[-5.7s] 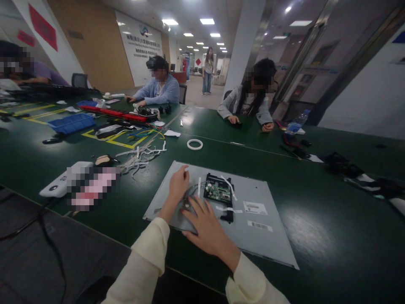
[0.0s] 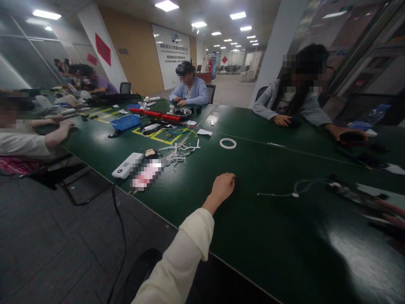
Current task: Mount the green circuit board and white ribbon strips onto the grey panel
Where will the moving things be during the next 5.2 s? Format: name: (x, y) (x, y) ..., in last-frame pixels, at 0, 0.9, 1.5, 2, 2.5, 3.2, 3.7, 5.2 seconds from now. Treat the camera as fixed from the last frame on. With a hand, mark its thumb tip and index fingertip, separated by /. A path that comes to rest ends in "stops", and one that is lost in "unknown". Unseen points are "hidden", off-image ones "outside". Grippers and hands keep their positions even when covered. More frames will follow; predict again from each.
grey metal panel: hidden outside outside outside outside outside outside (269, 211)
green circuit board in black frame: hidden (274, 199) (276, 200) (279, 201) (281, 202) (275, 194) (270, 184) (273, 200)
left hand: (234, 181)/(236, 179) (260, 210)/(265, 193) (265, 212)/(268, 192) (273, 213)/(271, 193) (275, 210)/(270, 192) (268, 202)/(265, 187) (258, 191)/(259, 178) (266, 208)/(264, 192)

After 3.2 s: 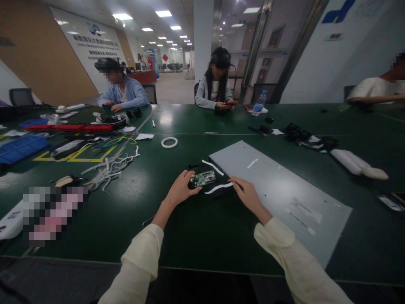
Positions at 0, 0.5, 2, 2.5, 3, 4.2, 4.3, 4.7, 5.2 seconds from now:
grey metal panel: (278, 193) (266, 196) (202, 196) stops
green circuit board in black frame: (204, 179) (198, 172) (204, 184) (202, 185) (203, 185) (202, 185) stops
short white ribbon strip: hidden hidden hidden (182, 182) (183, 188) (181, 172) (179, 171) (178, 168) (174, 167)
left hand: (200, 188)/(197, 176) (190, 182)/(189, 170) (199, 194)/(197, 181) (180, 174)/(178, 178) (187, 178)/(182, 178) (181, 174)/(181, 178) (181, 171)/(180, 176) (180, 169)/(180, 172) (177, 171)/(177, 165)
right hand: (234, 183)/(228, 182) (216, 203)/(209, 199) (187, 249)/(181, 245) (220, 181)/(215, 175) (220, 181)/(216, 176) (218, 181)/(217, 173) (218, 181)/(217, 173) (215, 185)/(214, 174) (210, 197)/(208, 179)

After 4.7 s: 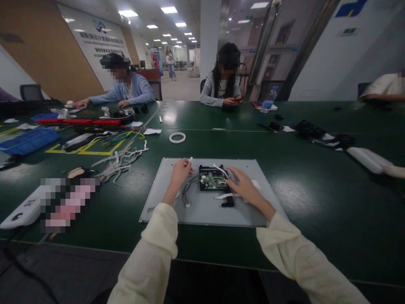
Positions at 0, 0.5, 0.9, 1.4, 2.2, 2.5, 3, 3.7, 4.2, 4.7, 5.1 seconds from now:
left hand: (191, 163)/(191, 167) (188, 166)/(187, 159) (192, 166)/(196, 167) (201, 171)/(203, 163) (207, 184)/(204, 163) stops
right hand: (228, 180)/(227, 169) (224, 191)/(221, 174) (221, 188)/(218, 176) (227, 181)/(222, 173) (230, 179)/(223, 174) (230, 179)/(224, 173) (229, 179)/(224, 172) (216, 171)/(210, 165) (223, 178)/(215, 171) (230, 190)/(223, 180) (231, 189)/(224, 179)

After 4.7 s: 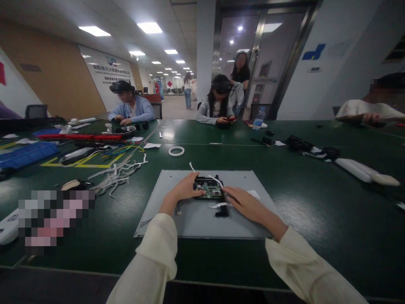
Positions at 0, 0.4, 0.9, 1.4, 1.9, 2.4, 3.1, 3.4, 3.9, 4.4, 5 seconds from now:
short white ribbon strip: (192, 166) (192, 167) (191, 167) (192, 167) (192, 167) (192, 167) (192, 167) (192, 167) (191, 159) (218, 175) (222, 185)
left hand: (204, 193)/(201, 174) (204, 193)/(201, 174) (204, 193)/(201, 174) (205, 193)/(201, 173) (205, 193)/(201, 173) (204, 194)/(201, 173) (204, 194)/(201, 174) (204, 194)/(201, 174) (205, 176)/(204, 165) (228, 189)/(231, 176) (220, 181)/(217, 165)
right hand: (229, 199)/(222, 189) (231, 198)/(223, 188) (232, 192)/(226, 192) (231, 195)/(227, 196) (229, 198)/(227, 201) (220, 207)/(216, 208) (217, 208)/(213, 209) (212, 211)/(210, 211) (219, 196)/(214, 196) (230, 185)/(227, 179) (224, 190)/(223, 198)

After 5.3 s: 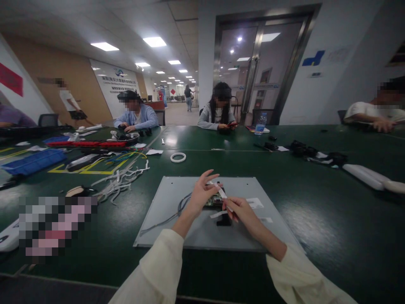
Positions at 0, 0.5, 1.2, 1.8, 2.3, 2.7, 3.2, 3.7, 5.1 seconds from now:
short white ribbon strip: (222, 193) (221, 196) (219, 199) (219, 196) (214, 200) (212, 197) (220, 197) (217, 195) (189, 202)
left hand: (221, 187)/(214, 172) (221, 189)/(218, 183) (219, 191)/(214, 198) (215, 184)/(214, 191) (228, 196)/(240, 203) (224, 190)/(235, 193) (221, 189)/(218, 201) (213, 184)/(210, 195) (186, 194)/(180, 199)
right hand: (222, 199)/(223, 210) (223, 198)/(225, 211) (220, 200)/(223, 213) (223, 204)/(222, 213) (219, 209)/(222, 222) (219, 207)/(223, 220) (221, 200)/(222, 212) (221, 201)/(220, 211) (218, 212)/(213, 213)

